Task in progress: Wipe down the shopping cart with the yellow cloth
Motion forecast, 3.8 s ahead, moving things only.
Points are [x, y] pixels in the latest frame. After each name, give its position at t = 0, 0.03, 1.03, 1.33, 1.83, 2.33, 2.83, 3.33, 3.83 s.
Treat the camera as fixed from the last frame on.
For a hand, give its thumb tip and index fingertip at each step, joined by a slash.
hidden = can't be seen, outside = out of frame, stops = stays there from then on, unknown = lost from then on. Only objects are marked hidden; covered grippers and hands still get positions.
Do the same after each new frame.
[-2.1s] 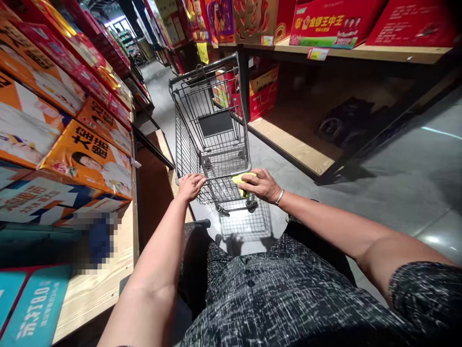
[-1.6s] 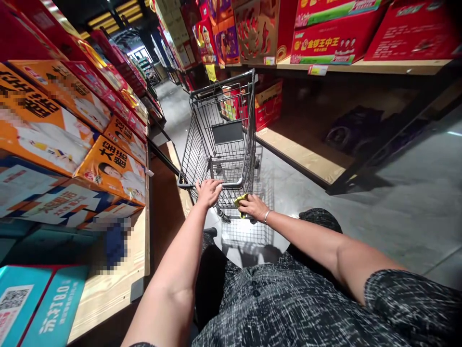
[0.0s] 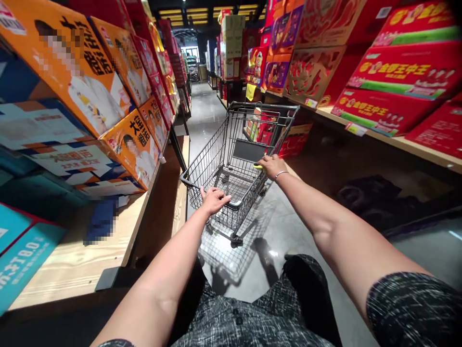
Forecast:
metal shopping cart: [237, 166] [236, 166] [235, 165] [228, 166] [229, 162] [230, 164] [228, 166] [223, 171] [226, 171]
yellow cloth: [258, 166] [260, 163] [238, 175] [211, 208] [223, 196] [229, 178] [242, 172] [208, 207] [215, 220]
left hand: [229, 197]/[224, 204] [229, 196]/[223, 204] [215, 194]/[217, 199] [209, 188]/[209, 199] [209, 193]/[210, 195] [210, 197]/[211, 199] [202, 201]/[207, 199] [197, 191]/[200, 206] [197, 196]/[198, 203]
right hand: [262, 167]/[257, 166] [264, 164]/[259, 164] [242, 181]/[236, 170] [216, 213]/[210, 208] [228, 195]/[223, 196] [235, 179]/[231, 178] [247, 177]/[242, 170] [214, 206]/[209, 208] [219, 221]/[215, 224]

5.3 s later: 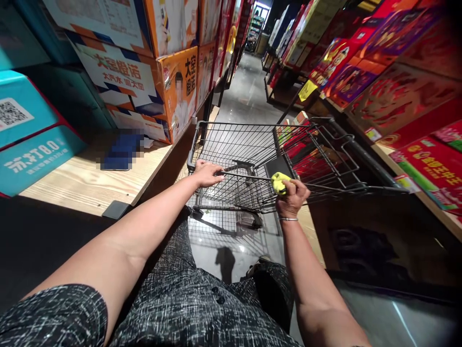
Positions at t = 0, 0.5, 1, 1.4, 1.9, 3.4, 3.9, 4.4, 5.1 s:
metal shopping cart: [267, 166] [273, 170] [268, 174] [267, 173] [273, 178] [276, 179] stops
yellow cloth: [279, 182] [250, 175] [287, 181] [257, 180] [301, 193] [281, 208] [272, 197] [387, 241] [250, 224]
left hand: [224, 177]/[224, 175] [220, 176]/[222, 172] [232, 188]/[231, 168] [242, 189]/[246, 172] [241, 185]/[241, 178] [248, 186]/[244, 182] [244, 185]/[237, 184] [263, 188]/[259, 180] [288, 208]/[281, 199]
right hand: [283, 190]/[281, 181] [257, 181]/[249, 174] [294, 188]/[291, 180] [265, 186]/[257, 176] [305, 200]/[303, 189] [286, 216]/[278, 209] [280, 208]/[273, 195] [372, 244]/[377, 234] [255, 231]/[248, 226]

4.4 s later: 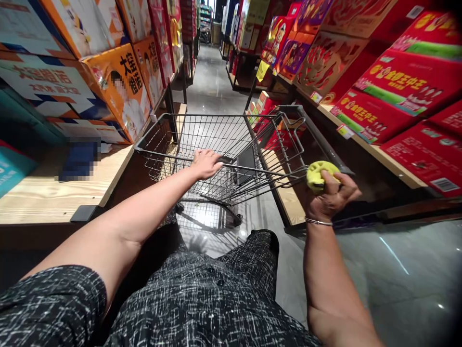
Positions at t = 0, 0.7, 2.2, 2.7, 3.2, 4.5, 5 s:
metal shopping cart: [235, 156] [235, 155] [230, 156] [232, 157] [238, 157] [229, 165] [226, 161]
yellow cloth: [320, 175] [230, 202] [295, 172] [328, 166] [323, 177] [270, 142] [254, 153]
left hand: [224, 162]/[222, 158] [248, 173]/[243, 168] [247, 178]/[242, 171] [248, 178]/[242, 173] [238, 163]/[236, 167] [199, 131]/[206, 152] [201, 133]/[207, 152]
right hand: [310, 181]/[313, 173] [235, 206]/[229, 204] [303, 175]/[294, 171] [333, 151]/[332, 163] [321, 174]/[323, 174] [273, 152]/[271, 148] [260, 158]/[258, 155]

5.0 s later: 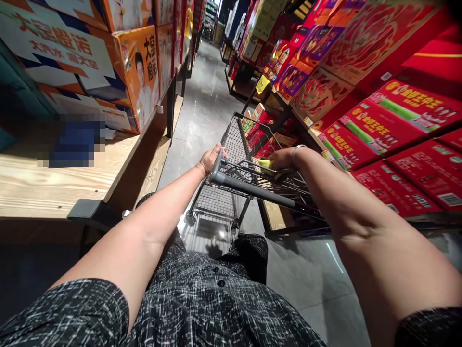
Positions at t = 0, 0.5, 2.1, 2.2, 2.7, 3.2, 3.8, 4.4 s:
metal shopping cart: [242, 169] [234, 162] [255, 171] [260, 166] [259, 168] [255, 164] [263, 166] [256, 164]
yellow cloth: [265, 164] [222, 163] [199, 174] [201, 172] [279, 195] [313, 204] [229, 168] [322, 199]
left hand: [222, 138]/[224, 157] [211, 132]/[212, 151] unknown
right hand: [270, 170]/[268, 166] [226, 165]/[221, 163] [203, 193]/[190, 170] [197, 201]/[193, 179] [273, 211]/[272, 209] [303, 214]/[312, 206] [225, 171]/[224, 168] [319, 208]/[318, 200]

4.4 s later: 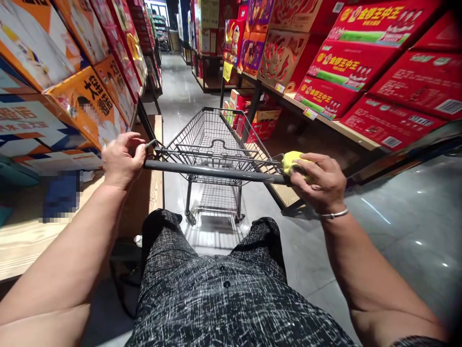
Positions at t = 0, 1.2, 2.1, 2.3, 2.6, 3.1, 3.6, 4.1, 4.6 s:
metal shopping cart: [217, 154] [198, 144] [198, 146] [198, 144] [196, 143] [208, 143] [216, 150] [225, 153] [231, 164]
yellow cloth: [293, 163] [229, 168] [222, 152] [221, 151] [217, 151] [207, 150] [194, 146] [187, 144] [239, 171]
left hand: [149, 146]/[144, 137] [218, 175]/[217, 180] [207, 169]/[204, 164] [200, 166]/[198, 162] [188, 163]/[188, 160] [162, 147]/[163, 147] [155, 133]/[144, 123] [178, 134]/[143, 120] [174, 122]/[167, 125]
right hand: [292, 173]/[291, 165] [233, 178]/[233, 167] [226, 157]/[217, 152] [226, 156]/[218, 153] [220, 155]/[216, 154] [208, 154]/[207, 150] [194, 151]/[195, 147] [188, 150]/[186, 144] [240, 179]/[234, 169]

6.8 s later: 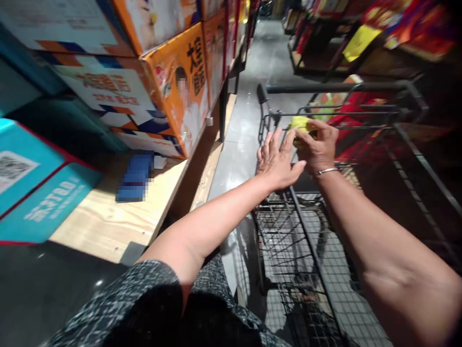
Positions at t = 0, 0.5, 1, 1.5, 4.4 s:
metal shopping cart: [336, 202] [313, 192] [326, 202] [331, 202] [336, 212]
yellow cloth: [301, 128] [306, 138] [309, 146] [300, 199] [268, 232]
left hand: [298, 164]/[295, 133] [286, 157]/[277, 123] [284, 156]/[280, 126] [284, 156]/[281, 128] [285, 146]/[277, 124]

